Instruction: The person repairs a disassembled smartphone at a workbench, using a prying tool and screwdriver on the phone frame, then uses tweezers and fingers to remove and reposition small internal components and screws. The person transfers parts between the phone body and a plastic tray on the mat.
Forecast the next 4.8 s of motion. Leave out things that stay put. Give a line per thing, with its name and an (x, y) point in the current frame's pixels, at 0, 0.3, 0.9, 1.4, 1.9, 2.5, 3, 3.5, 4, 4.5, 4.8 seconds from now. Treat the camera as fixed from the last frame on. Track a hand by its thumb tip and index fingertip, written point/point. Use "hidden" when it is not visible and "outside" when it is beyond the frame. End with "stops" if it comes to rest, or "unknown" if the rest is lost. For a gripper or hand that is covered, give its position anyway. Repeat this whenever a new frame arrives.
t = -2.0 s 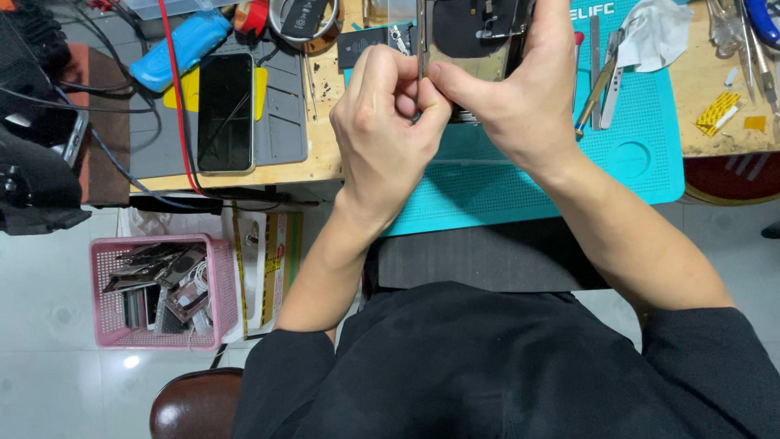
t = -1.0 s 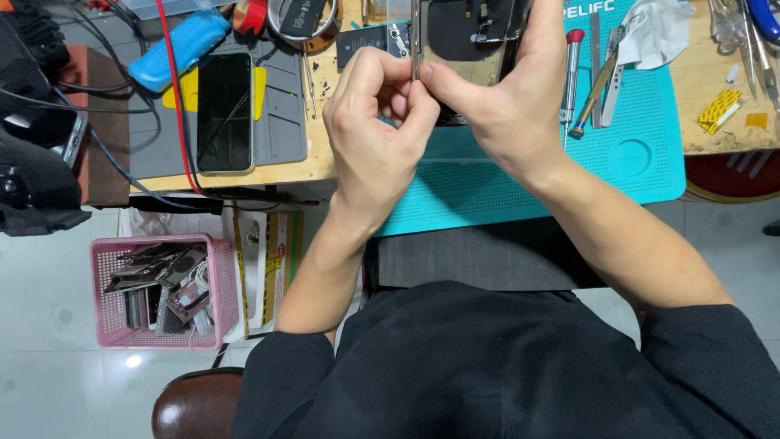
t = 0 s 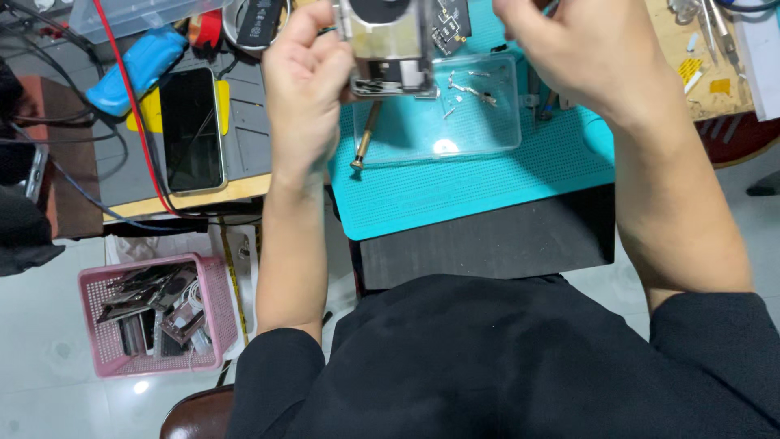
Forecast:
opened smartphone frame: (385, 24) (297, 32) (361, 25) (369, 31) (355, 48) (362, 46) (359, 45) (359, 44) (358, 43) stops
brass precision screwdriver: (367, 132) (368, 132) outside (537, 5) (422, 54) (462, 49) (458, 46) (460, 46) (474, 45) (497, 113) (472, 116)
left hand: (346, 43)/(351, 15) (270, 54)/(271, 31) (329, 43)/(335, 11) (338, 45)/(347, 17) (320, 57)/(328, 25) (324, 53)/(332, 20) (323, 54)/(330, 26) (323, 53)/(330, 27) (321, 52)/(326, 25) (318, 54)/(321, 23) (316, 54)/(318, 23)
right hand: (503, 4)/(502, 2) (403, 125)/(382, 112) outside (534, 3)/(531, 12) (413, 67)/(418, 66) (449, 57)/(452, 62) (448, 47)/(451, 52) (448, 37)/(455, 41) (459, 56)/(465, 50) (481, 128)/(471, 109) (449, 132)/(443, 117)

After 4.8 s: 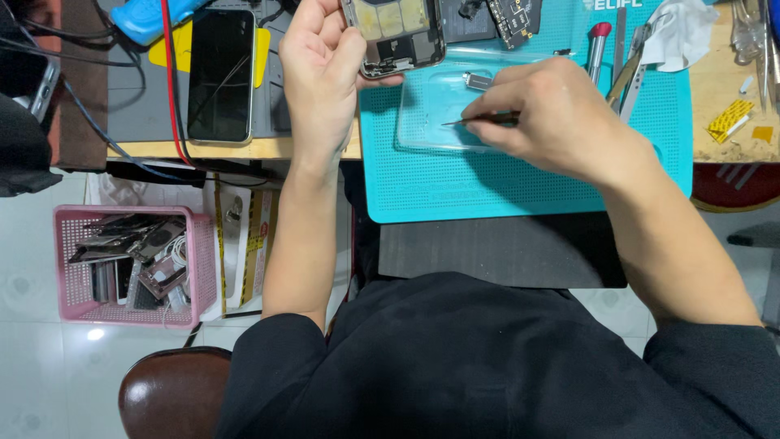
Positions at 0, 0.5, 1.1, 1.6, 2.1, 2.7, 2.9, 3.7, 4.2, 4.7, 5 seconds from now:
opened smartphone frame: (395, 19) (393, 22) (395, 21) (458, 13) (492, 3) (482, 1) (482, 1) (477, 6) (486, 17) (483, 19) (489, 23)
brass precision screwdriver: (502, 118) (519, 97) (512, 99) (541, 67) (520, 68) (512, 71) (512, 71) (536, 67) (534, 87) (540, 78) (527, 78)
left hand: (356, 24)/outside (353, 27)/outside (356, 29)/outside (415, 41)/outside (446, 55)/(445, 15) (445, 54)/(442, 16) (445, 55)/(442, 18) (438, 57)/outside (439, 61)/(426, 28) (440, 64)/(432, 42) (442, 68)/(434, 47)
right hand: (475, 130)/(471, 114) (493, 106)/(492, 93) (489, 107)/(487, 95) (513, 68)/(517, 54) (500, 64)/(501, 50) (496, 63)/(496, 54) (495, 63)/(495, 56) (513, 65)/(519, 47) (499, 86)/(506, 68) (511, 80)/(517, 62) (509, 79)/(511, 67)

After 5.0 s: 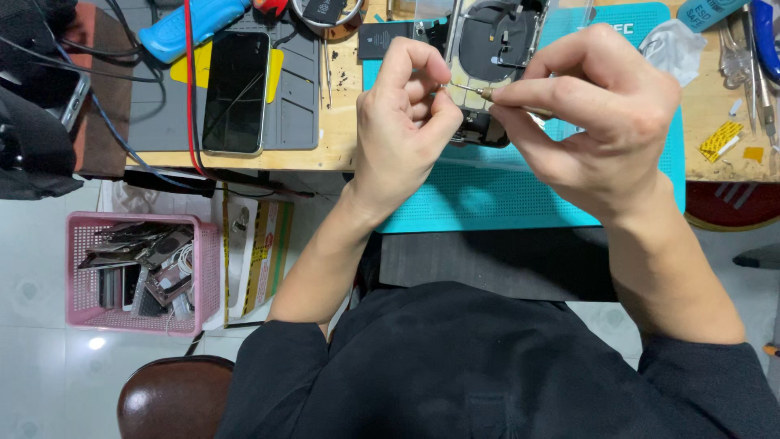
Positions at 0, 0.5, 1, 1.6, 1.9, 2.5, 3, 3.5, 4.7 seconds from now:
opened smartphone frame: (490, 54) (487, 54) (485, 56) (484, 55) (483, 51) (476, 36) (455, 33) stops
brass precision screwdriver: (524, 105) (517, 115) (514, 115) (513, 115) (511, 113) (512, 85) (481, 73) stops
left hand: (446, 93)/(438, 74) (443, 94)/(433, 79) (441, 99)/(428, 89) (441, 99)/(428, 89) (441, 95)/(428, 88) (425, 74)/(423, 18) (414, 69)/(422, 18) stops
right hand: (508, 106)/(509, 95) (500, 108)/(499, 107) (494, 109)/(498, 108) (491, 110)/(494, 104) (491, 109)/(490, 97) (496, 87)/(493, 69) (467, 68)/(469, 69) stops

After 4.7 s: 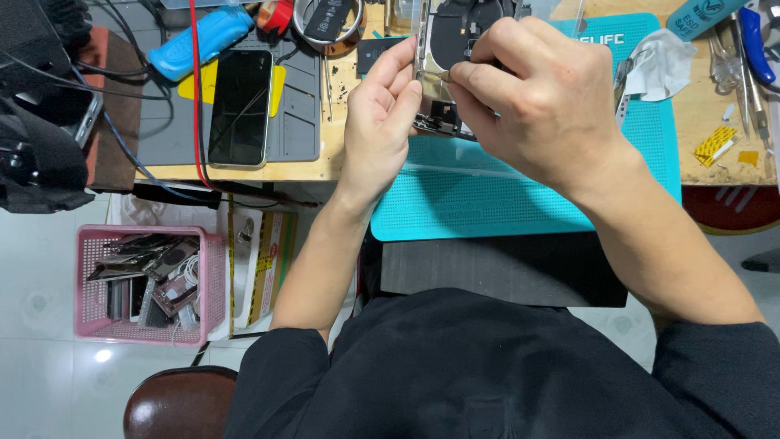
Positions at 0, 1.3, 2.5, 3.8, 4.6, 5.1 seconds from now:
opened smartphone frame: (457, 46) (473, 42) (495, 30) (501, 30) (502, 25) (510, 17)
brass precision screwdriver: (478, 88) (481, 93) (499, 82) (501, 79) (502, 78) (513, 69)
left hand: (417, 82)/(424, 33) (419, 84)/(426, 37) (437, 63)/(446, 18) (440, 63)/(451, 19) (441, 58)/(457, 13) (454, 64)/(467, 2)
right hand: (467, 84)/(465, 83) (457, 85)/(470, 76) (475, 73)/(490, 60) (483, 78)/(495, 63) (477, 77)/(493, 60) (492, 71)/(499, 54)

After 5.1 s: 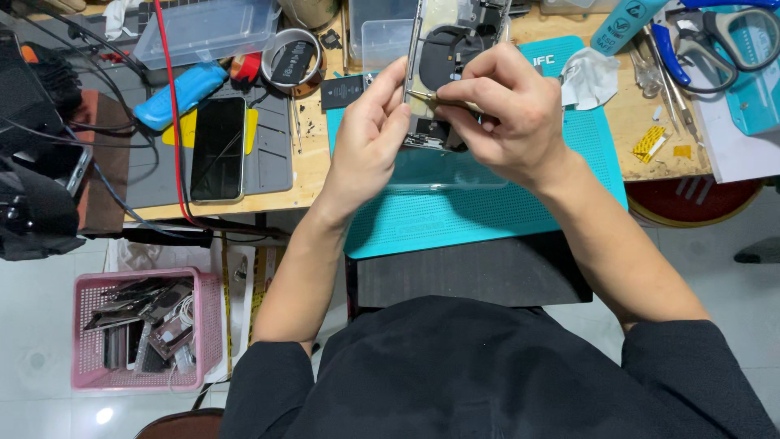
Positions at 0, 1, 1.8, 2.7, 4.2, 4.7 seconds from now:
opened smartphone frame: (453, 61) (461, 59) (372, 57) (400, 62) (456, 115) (458, 115)
brass precision screwdriver: (461, 105) (464, 108) (504, 103) (505, 75) (529, 67) (528, 72)
left hand: (410, 104)/(415, 52) (417, 107)/(426, 62) (391, 116)/(379, 73) (413, 105)/(435, 86) (449, 89)/(474, 78) (457, 101)/(468, 86)
right hand: (444, 108)/(445, 93) (451, 115)/(451, 93) (474, 109)/(482, 91) (480, 83)/(477, 80) (492, 81)/(495, 76) (496, 78)/(499, 80)

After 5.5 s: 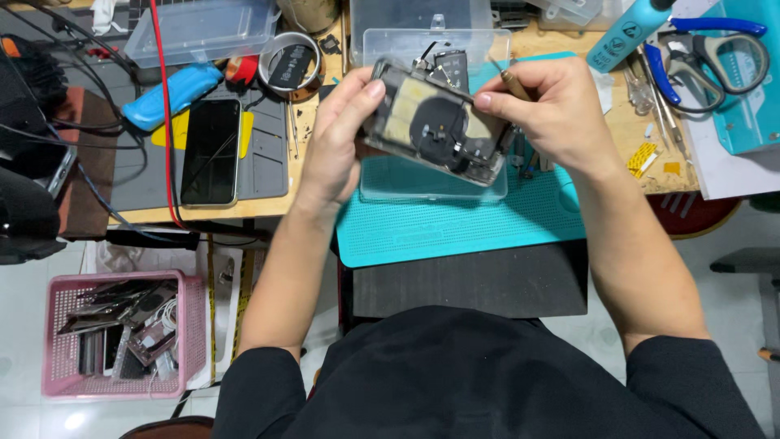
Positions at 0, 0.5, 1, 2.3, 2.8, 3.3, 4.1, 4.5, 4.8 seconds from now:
opened smartphone frame: (436, 124) (369, 86) (380, 92) (377, 99) (382, 102) (382, 104) (422, 83) stops
brass precision screwdriver: (514, 85) (525, 116) (506, 132) (511, 133) (503, 144) (498, 144) (495, 125) stops
left hand: (382, 90)/(398, 74) (315, 92)/(332, 62) (356, 121)/(354, 66) (355, 117)/(377, 94) (358, 117)/(381, 98) (365, 119)/(380, 102) (441, 126)/(429, 113) (435, 124)/(426, 116) (434, 125)/(426, 118)
right hand: (479, 99)/(483, 101) (517, 114)/(519, 107) (486, 136)/(486, 127) (489, 136)/(491, 126) (479, 152)/(482, 141) (476, 152)/(476, 141) (481, 128)/(471, 110) (471, 129)/(465, 113) (470, 130)/(463, 113)

